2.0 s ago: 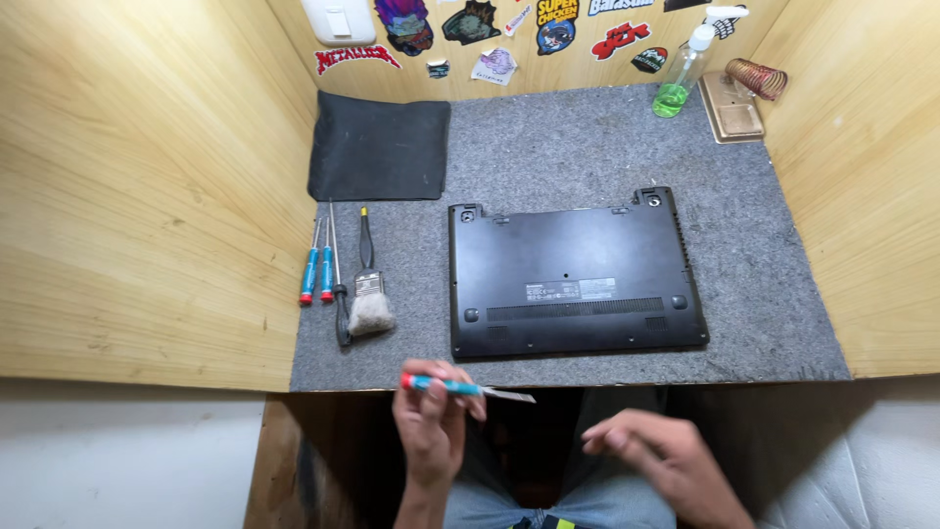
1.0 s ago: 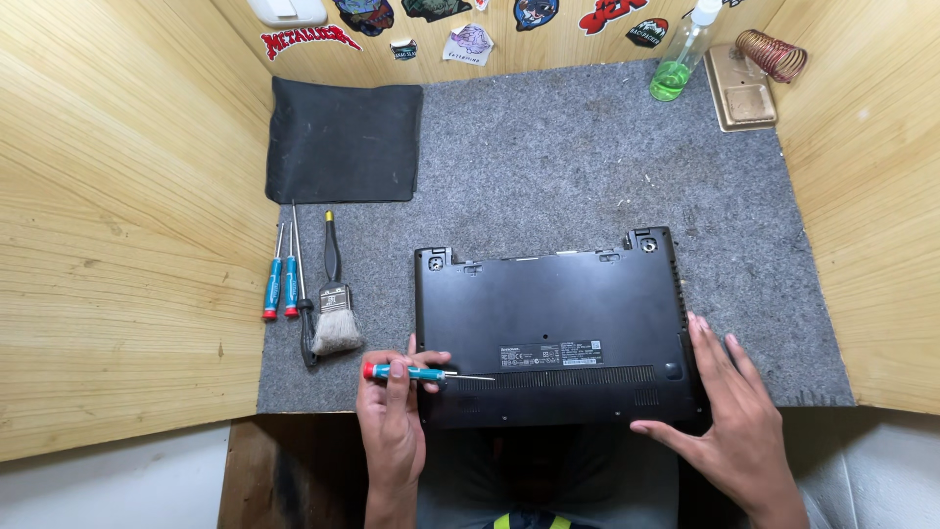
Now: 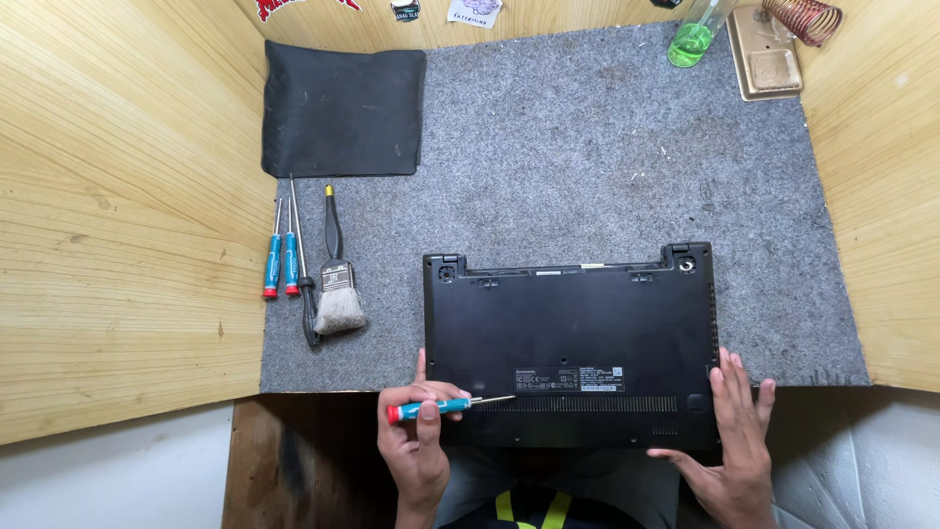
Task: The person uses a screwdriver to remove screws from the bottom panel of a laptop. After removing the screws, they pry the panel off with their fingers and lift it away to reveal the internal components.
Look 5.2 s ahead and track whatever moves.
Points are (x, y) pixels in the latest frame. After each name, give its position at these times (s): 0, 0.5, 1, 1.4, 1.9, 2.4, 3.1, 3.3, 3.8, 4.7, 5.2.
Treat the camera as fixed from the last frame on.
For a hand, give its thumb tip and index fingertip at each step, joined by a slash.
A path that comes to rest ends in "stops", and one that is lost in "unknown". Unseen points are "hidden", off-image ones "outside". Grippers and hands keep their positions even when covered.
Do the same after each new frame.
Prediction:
black laptop: (571, 356) (571, 352) (567, 344) (597, 371) (573, 336) (549, 290) (559, 280) (555, 280) (544, 275) (531, 301) (539, 311)
teal screwdriver with red cap: (445, 406) (445, 395) (441, 385) (483, 455) (439, 379) (405, 302) (417, 309) (403, 300) (420, 194) (413, 196) (435, 179)
left hand: (431, 401)/(434, 403) (431, 388)/(433, 391) (428, 377)/(429, 383) (467, 445)/(471, 450) (423, 375)/(425, 376) (392, 297)/(390, 297) (394, 305)/(398, 307) (377, 297)/(383, 298) (397, 177)/(402, 183) (397, 180)/(398, 185) (427, 164)/(422, 169)
right hand: (649, 450)/(718, 374) (652, 449)/(714, 366) (650, 431)/(709, 354) (702, 458)/(747, 369) (666, 428)/(729, 339) (670, 384)/(685, 291) (681, 353)/(694, 284) (665, 358)/(692, 282) (661, 344)/(679, 266) (662, 394)/(699, 330) (644, 430)/(687, 430)

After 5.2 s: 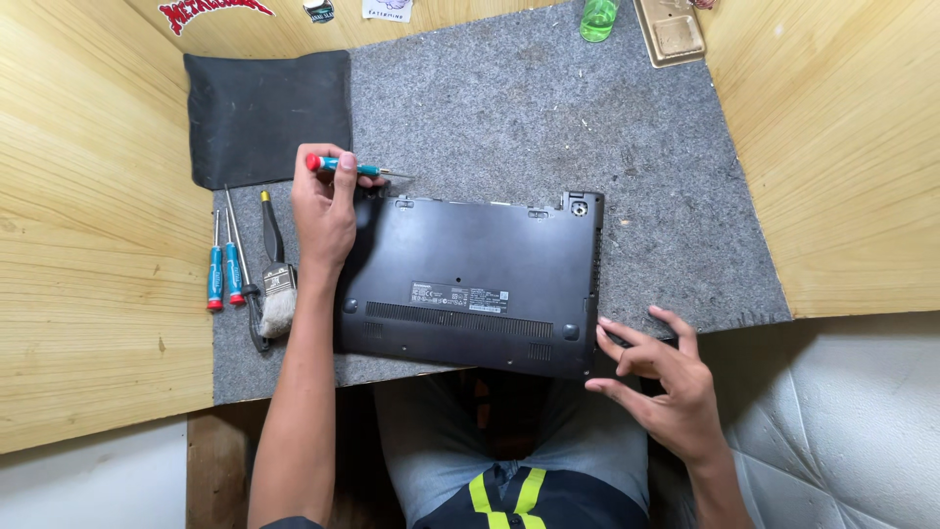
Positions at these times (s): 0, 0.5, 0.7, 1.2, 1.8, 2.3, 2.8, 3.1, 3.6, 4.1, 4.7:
black laptop: (467, 282) (475, 279) (479, 278) (499, 250) (494, 227) (489, 232) stops
teal screwdriver with red cap: (360, 169) (340, 258) (368, 233) (407, 162) (473, 327) (490, 331) (511, 309) hidden hidden hidden hidden
left hand: (348, 155)/(346, 160) (315, 256)/(317, 257) (349, 227)/(356, 227) (393, 148)/(395, 153) (487, 338)/(478, 315) (507, 346)/(495, 329) (521, 332)/(524, 319) (531, 330)/(515, 317) (536, 337)/(520, 305) (510, 328)/(519, 312) (503, 325)/(520, 307)
right hand: (586, 387)/(623, 380) (595, 300)/(620, 236) (582, 306)/(582, 239) (572, 360)/(606, 295) (542, 352)/(592, 295) (548, 341)/(555, 286) (515, 327)/(517, 326) (511, 327)/(506, 308) (511, 338)/(505, 272) (516, 335)/(504, 261) (522, 337)/(511, 285)

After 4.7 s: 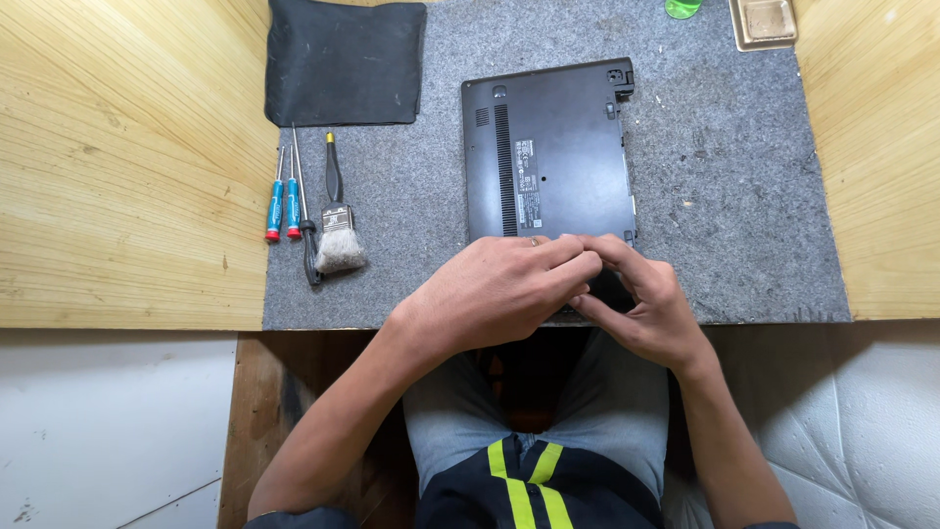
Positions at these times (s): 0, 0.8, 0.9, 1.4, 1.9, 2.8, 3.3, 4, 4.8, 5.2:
left hand: (563, 278)/(584, 262) (579, 287)/(583, 266) (586, 290)/(586, 263) (589, 283)/(573, 267) (563, 291)/(588, 252) (582, 285)/(576, 259) (592, 294)/(591, 266) (568, 292)/(570, 274) stops
right hand: (575, 297)/(573, 242) (571, 298)/(568, 222) (579, 297)/(586, 219) (562, 307)/(566, 225) (559, 307)/(565, 213) (576, 289)/(566, 238) (571, 305)/(572, 277) (570, 311)/(568, 264) (584, 286)/(573, 274) (580, 283)/(571, 277)

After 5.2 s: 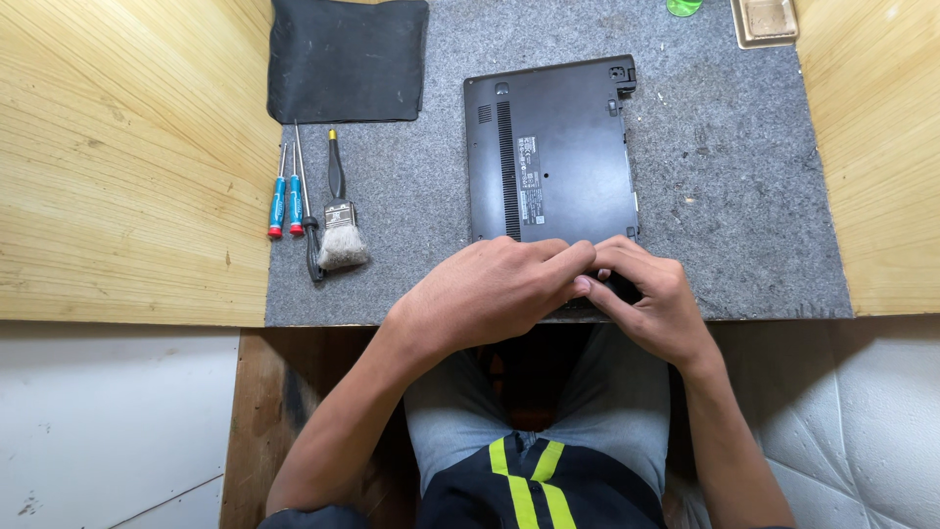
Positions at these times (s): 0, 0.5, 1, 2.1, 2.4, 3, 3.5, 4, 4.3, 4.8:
left hand: (576, 284)/(569, 274) (569, 282)/(566, 274) (583, 282)/(561, 270) (593, 275)/(579, 254) (571, 281)/(585, 263) (549, 274)/(573, 252) (564, 285)/(599, 271) (553, 265)/(570, 256) (564, 287)/(596, 268) (568, 278)/(595, 259)
right hand: (581, 278)/(573, 271) (579, 276)/(570, 271) (561, 299)/(565, 286) (561, 298)/(572, 233) (575, 290)/(570, 219) (572, 295)/(571, 275) (581, 292)/(576, 283) (576, 302)/(583, 293) stops

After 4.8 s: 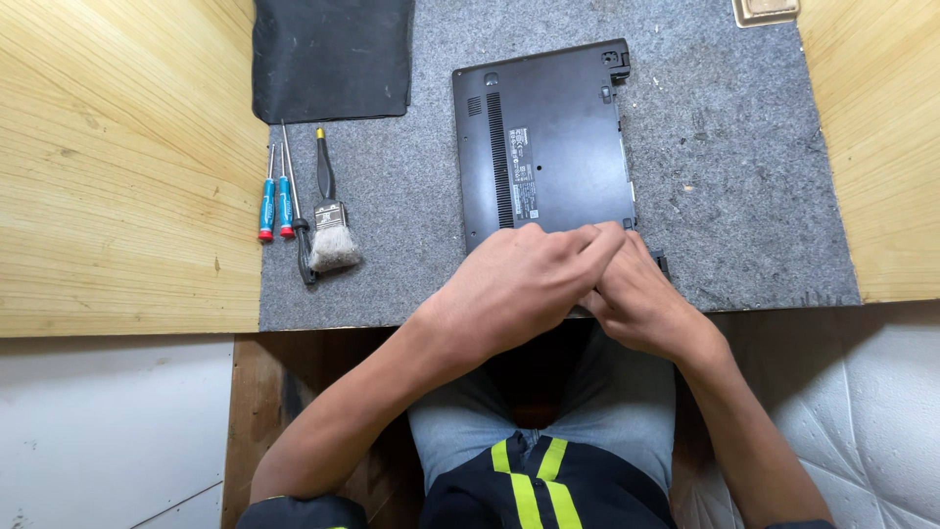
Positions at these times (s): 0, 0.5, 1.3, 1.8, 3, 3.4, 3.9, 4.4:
left hand: (563, 274)/(589, 253) (564, 285)/(600, 251) (566, 270)/(576, 257) (573, 277)/(583, 257) (547, 290)/(608, 243) (572, 293)/(625, 258) (551, 284)/(599, 260) (574, 276)/(587, 244)
right hand: (577, 290)/(582, 284) (574, 295)/(572, 270) (574, 293)/(572, 267) (576, 297)/(578, 273) (564, 295)/(570, 276) (593, 287)/(581, 286) (579, 295)/(570, 277) (576, 295)/(583, 287)

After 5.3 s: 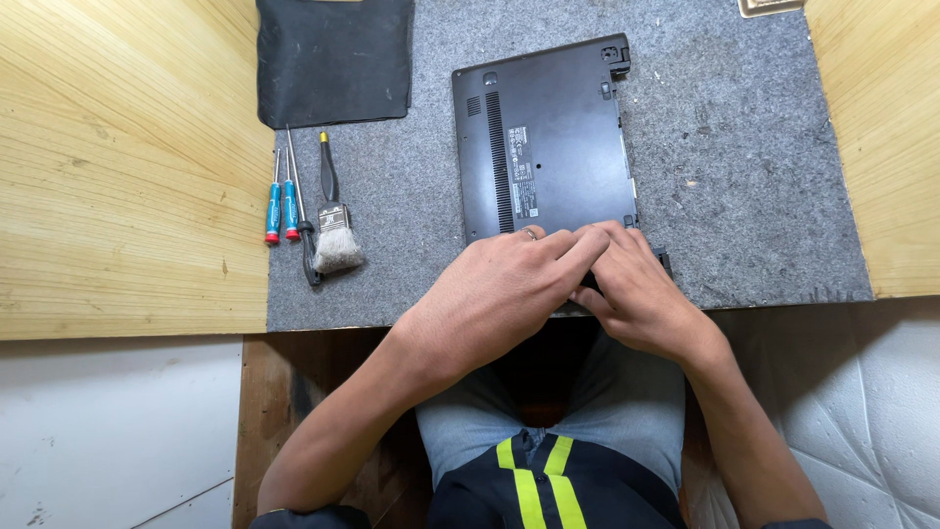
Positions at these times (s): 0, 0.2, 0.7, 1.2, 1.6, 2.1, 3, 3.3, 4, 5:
black laptop: (549, 175) (549, 174) (552, 172) (549, 175) (544, 179) (543, 181) (582, 202) (571, 203) (542, 204) (491, 230)
teal screwdriver with red cap: hidden hidden hidden (535, 263) (415, 260) (449, 240) (458, 159) (444, 202) (434, 165) (412, 237)
left hand: (548, 280)/(586, 245) (550, 280)/(585, 246) (557, 283)/(573, 257) (534, 251)/(536, 239) (386, 258)/(408, 254) (425, 248)/(433, 245) (436, 155)/(448, 160) (413, 201)/(432, 204) (407, 155)/(424, 162) (388, 225)/(402, 234)
right hand: (576, 292)/(572, 274) (572, 292)/(571, 276) (570, 290)/(576, 278) (564, 290)/(575, 279) (560, 290)/(564, 278) (655, 275)/(652, 230) (498, 346)/(520, 314) (666, 252)/(744, 193) (623, 277)/(684, 206) (616, 323)/(644, 294)

